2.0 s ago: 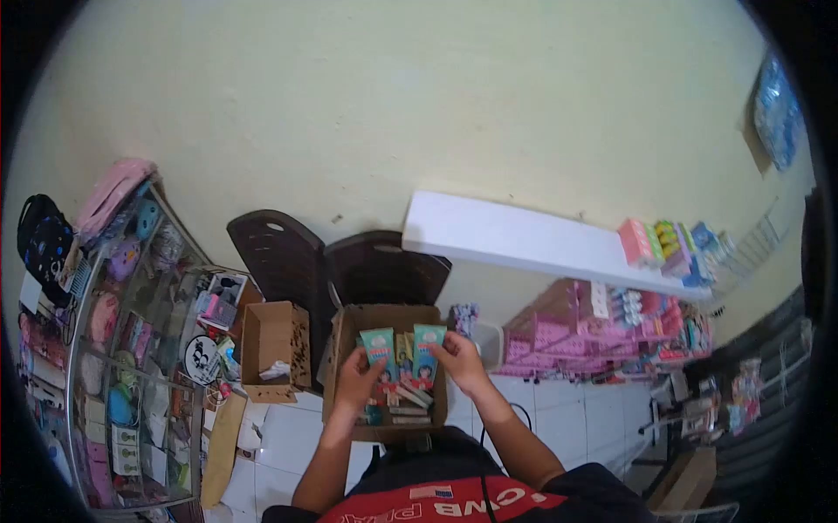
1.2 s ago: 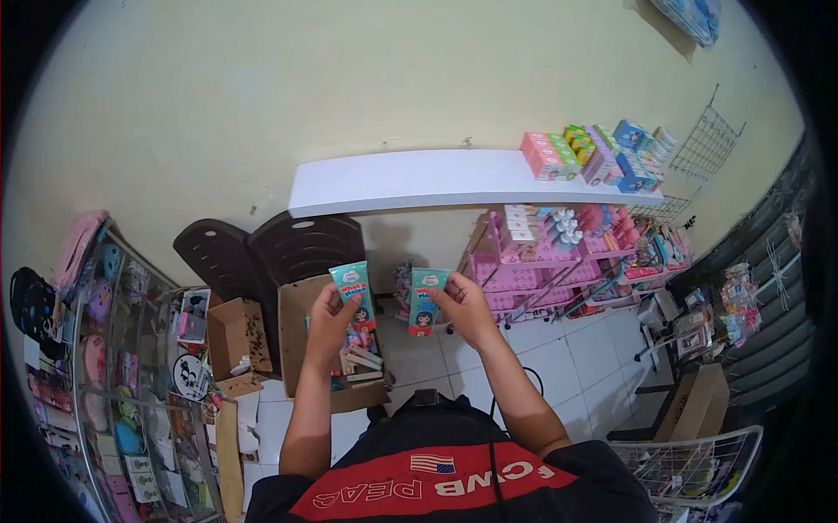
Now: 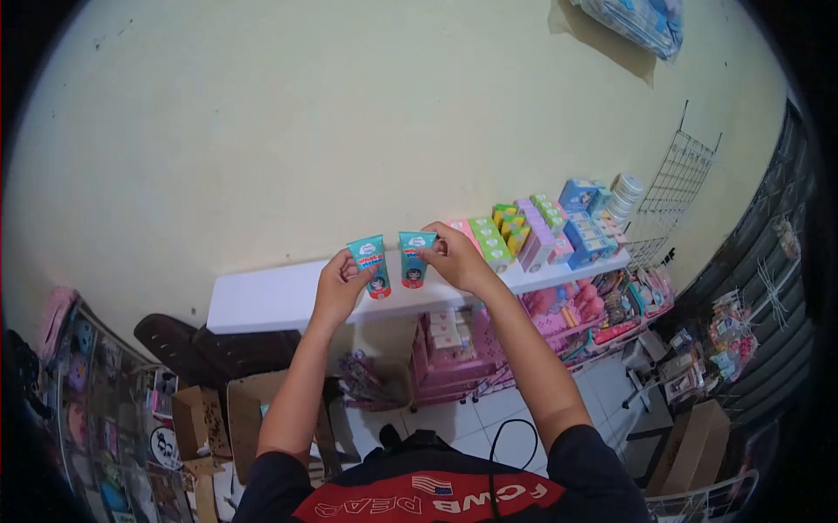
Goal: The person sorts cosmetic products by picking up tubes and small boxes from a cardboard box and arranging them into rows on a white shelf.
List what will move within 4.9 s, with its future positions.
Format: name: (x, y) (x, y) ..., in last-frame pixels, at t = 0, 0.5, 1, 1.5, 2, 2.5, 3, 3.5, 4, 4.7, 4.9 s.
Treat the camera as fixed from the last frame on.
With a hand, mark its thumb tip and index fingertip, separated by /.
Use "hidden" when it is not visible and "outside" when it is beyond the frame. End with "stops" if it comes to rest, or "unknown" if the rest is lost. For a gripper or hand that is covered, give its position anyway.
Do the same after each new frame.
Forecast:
teal tube with red cap: (371, 265) (389, 232) (399, 226) (403, 225) (418, 219) (423, 219) stops
teal tube with red cap: (415, 258) (424, 226) (429, 225) (432, 224) (433, 234) stops
left hand: (373, 269)/(370, 257) (389, 235)/(386, 226) (402, 231)/(398, 223) (404, 231)/(392, 217) (416, 229)/(409, 214) (419, 243)/(417, 231) (424, 254)/(417, 236) (439, 256)/(425, 241) (415, 286)/(396, 264) (258, 417)/(242, 403) (229, 425)/(216, 411)
right hand: (420, 253)/(421, 242) (429, 218)/(426, 210) (436, 217)/(435, 206) (440, 214)/(436, 203) (441, 217)/(436, 204) (441, 221)/(437, 208) (440, 223)/(436, 206) (451, 218)/(452, 207) (429, 285)/(426, 274) (304, 393)/(299, 383) (270, 401)/(267, 393)

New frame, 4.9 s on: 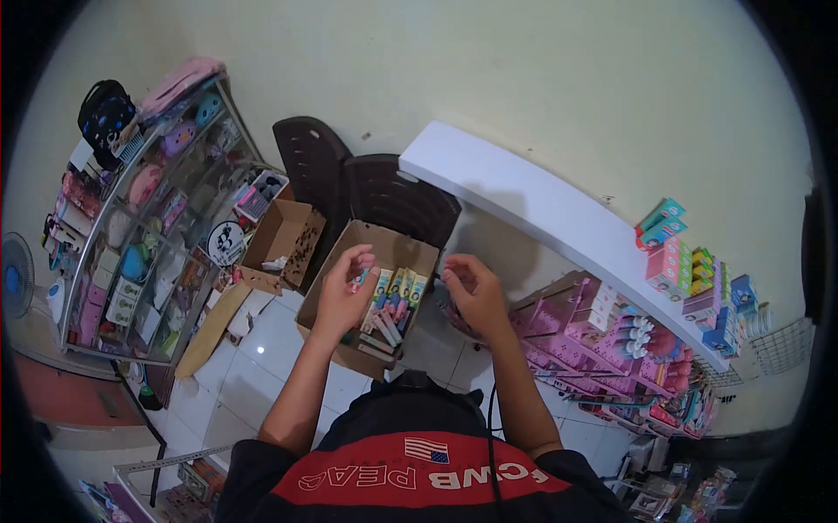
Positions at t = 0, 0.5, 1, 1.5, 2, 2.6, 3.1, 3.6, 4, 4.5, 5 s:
teal tube with red cap: hidden (360, 264) (360, 264) (362, 267) (364, 273) (353, 249) (423, 254) (563, 323) (636, 310) (661, 243) (663, 242)
left hand: (376, 272)/(369, 249) (355, 252)/(351, 241) (360, 277)/(355, 270) (367, 287)/(360, 277) (366, 287)/(360, 283) (348, 252)/(352, 249) (417, 254)/(421, 247) (558, 328)/(562, 312) (630, 311)/(635, 297) (655, 243)/(654, 229) (655, 245)/(657, 228)
right hand: (447, 274)/(447, 264) (399, 265)/(400, 261) (380, 274)/(382, 273) (364, 278)/(370, 277) (366, 279)/(370, 277) (358, 254)/(364, 246) (431, 261)/(438, 246) (573, 334)/(583, 313) (653, 321)/(659, 304) (680, 246)/(681, 242) (680, 243)/(681, 235)

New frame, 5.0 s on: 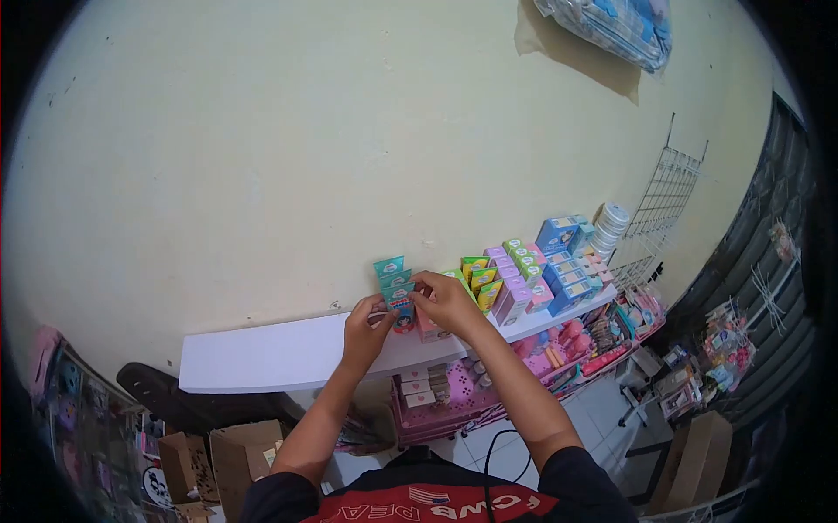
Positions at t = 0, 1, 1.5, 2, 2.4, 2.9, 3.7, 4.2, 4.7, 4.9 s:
left hand: (397, 314)/(387, 297) (403, 348)/(386, 325) (335, 437)/(319, 421) (227, 495)/(215, 483) (212, 491)/(205, 481) (228, 465)/(226, 460) (278, 465)/(271, 461) (282, 466)/(280, 466) (275, 466)/(271, 466) (269, 465)/(264, 464)
right hand: (412, 296)/(413, 283) (423, 341)/(427, 324) (371, 419)/(369, 409) (254, 474)/(251, 466) (238, 475)/(238, 469) (245, 451)/(246, 450) (288, 455)/(292, 445) (286, 459)/(286, 446) stops

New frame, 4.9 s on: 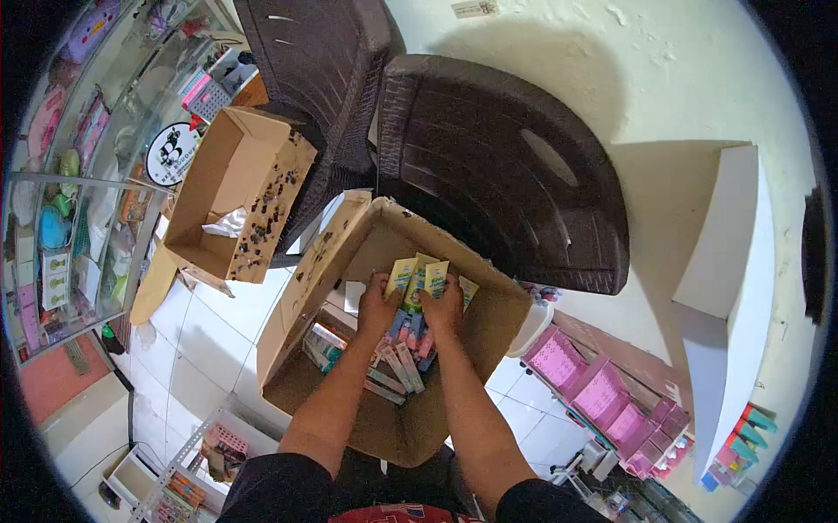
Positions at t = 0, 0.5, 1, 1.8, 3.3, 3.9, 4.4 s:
yellow tube with green cap: (399, 278) (393, 324) (412, 455) outside (766, 427) (761, 421) (761, 413)
yellow tube with green cap: (435, 280) (438, 324) (474, 434) (627, 520) (768, 397) (773, 405) (773, 403)
left hand: (400, 291)/(390, 280) (390, 334)/(381, 317) (407, 458)/(402, 436) outside (760, 429)/(770, 411) (754, 424)/(765, 406) (753, 416)/(765, 400)
right hand: (418, 296)/(440, 278) (440, 330)/(451, 314) (478, 466)/(488, 440) outside unknown

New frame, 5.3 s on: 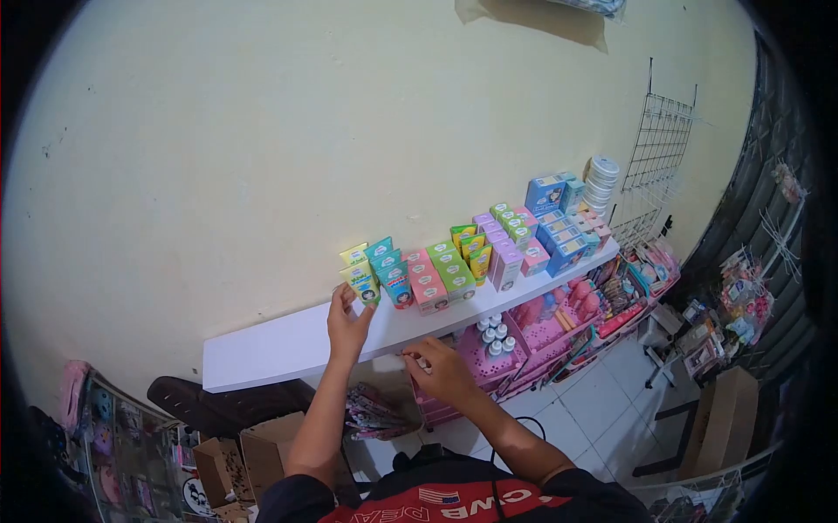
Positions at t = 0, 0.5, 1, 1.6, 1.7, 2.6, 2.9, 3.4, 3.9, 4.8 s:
yellow tube with green cap: hidden (306, 447) (306, 447) (306, 447) (306, 447) (306, 445) (305, 445) (277, 452) (253, 474) (304, 500)
yellow tube with green cap: hidden hidden hidden (285, 440) (285, 440) (322, 437) (316, 439) (295, 444) (264, 463) (353, 495)
left hand: (371, 304)/(350, 285) (330, 430)/(317, 419) (259, 481)/(252, 474) (247, 460)/(243, 454) (255, 458)/(252, 452) (317, 453)/(304, 448) (312, 455)/(307, 453) (285, 462)/(283, 460) (262, 486)/(262, 477) (317, 510)/(314, 492)
right hand: (409, 360)/(410, 353) (376, 406)/(373, 401) (308, 450)/(304, 445) (274, 448)/(275, 445) (274, 447)/(276, 444) (325, 448)/(329, 436) (319, 446)/(322, 441) (301, 448)/(304, 443) (271, 466)/(269, 459) (361, 499)/(356, 484)

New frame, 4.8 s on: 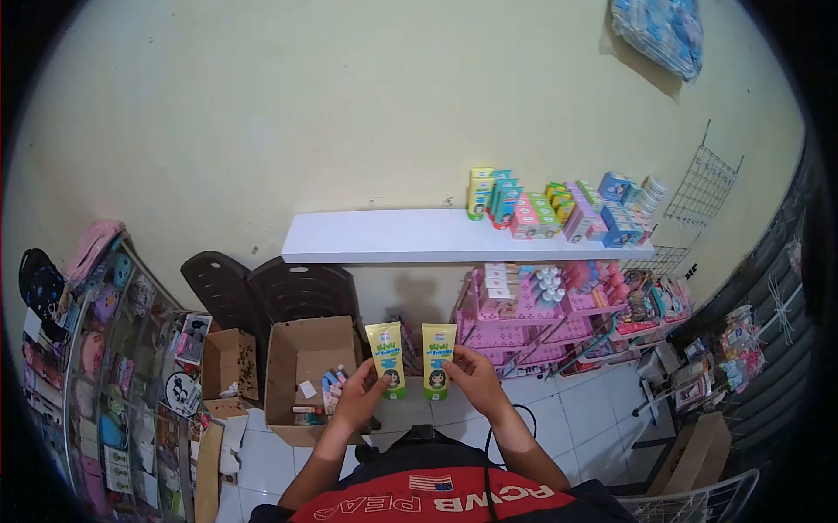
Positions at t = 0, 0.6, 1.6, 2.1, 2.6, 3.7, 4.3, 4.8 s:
yellow tube with green cap: (386, 358) (468, 310) (479, 207) (481, 203) (485, 197) stops
yellow tube with green cap: (437, 360) (513, 324) (512, 228) (510, 228) (496, 227) (485, 215) stops
left hand: (390, 377)/(387, 361) (467, 330)/(462, 311) (479, 221)/(469, 205) (482, 220)/(474, 206) (494, 245)/(488, 225) (480, 235)/(469, 219) (466, 310)/(455, 298) (420, 381)/(409, 369)
right hand: (444, 365)/(441, 352) (519, 330)/(515, 319) (518, 232)/(518, 220) (516, 231)/(515, 219) (504, 231)/(503, 217) (521, 255)/(517, 247) (508, 299)/(502, 294) (447, 354)/(439, 348)

